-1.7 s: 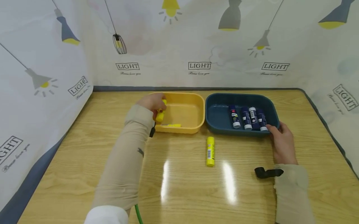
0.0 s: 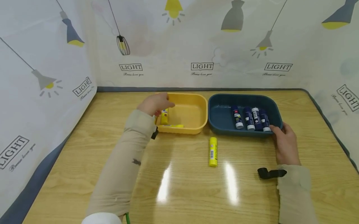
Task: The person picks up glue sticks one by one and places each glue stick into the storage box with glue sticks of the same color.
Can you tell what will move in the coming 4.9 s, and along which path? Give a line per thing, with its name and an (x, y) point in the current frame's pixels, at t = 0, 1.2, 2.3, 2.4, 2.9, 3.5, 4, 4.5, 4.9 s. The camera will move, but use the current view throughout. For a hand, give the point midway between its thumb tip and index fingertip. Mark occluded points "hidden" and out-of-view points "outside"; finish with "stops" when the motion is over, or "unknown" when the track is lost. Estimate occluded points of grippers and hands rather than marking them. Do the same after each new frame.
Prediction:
yellow glue stick: (213, 152) (213, 152) (213, 152) (213, 152) (214, 151) (214, 149) (211, 149) (206, 145) (196, 139)
left hand: (173, 104) (192, 119) (213, 138) (213, 139) (215, 140) (211, 146) (210, 145) (209, 138) (199, 132)

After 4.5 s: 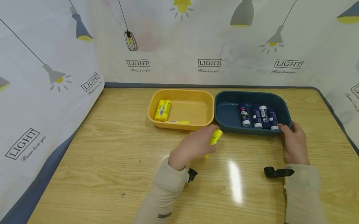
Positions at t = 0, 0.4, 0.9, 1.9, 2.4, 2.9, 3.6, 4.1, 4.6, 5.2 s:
yellow glue stick: (212, 142) (203, 136) (191, 123) (179, 104) (177, 108) (180, 110) (178, 110) (178, 110) hidden hidden
left hand: (215, 136) (206, 129) (195, 117) (183, 98) (181, 104) (181, 104) (181, 102) (183, 104) (191, 108) (191, 108)

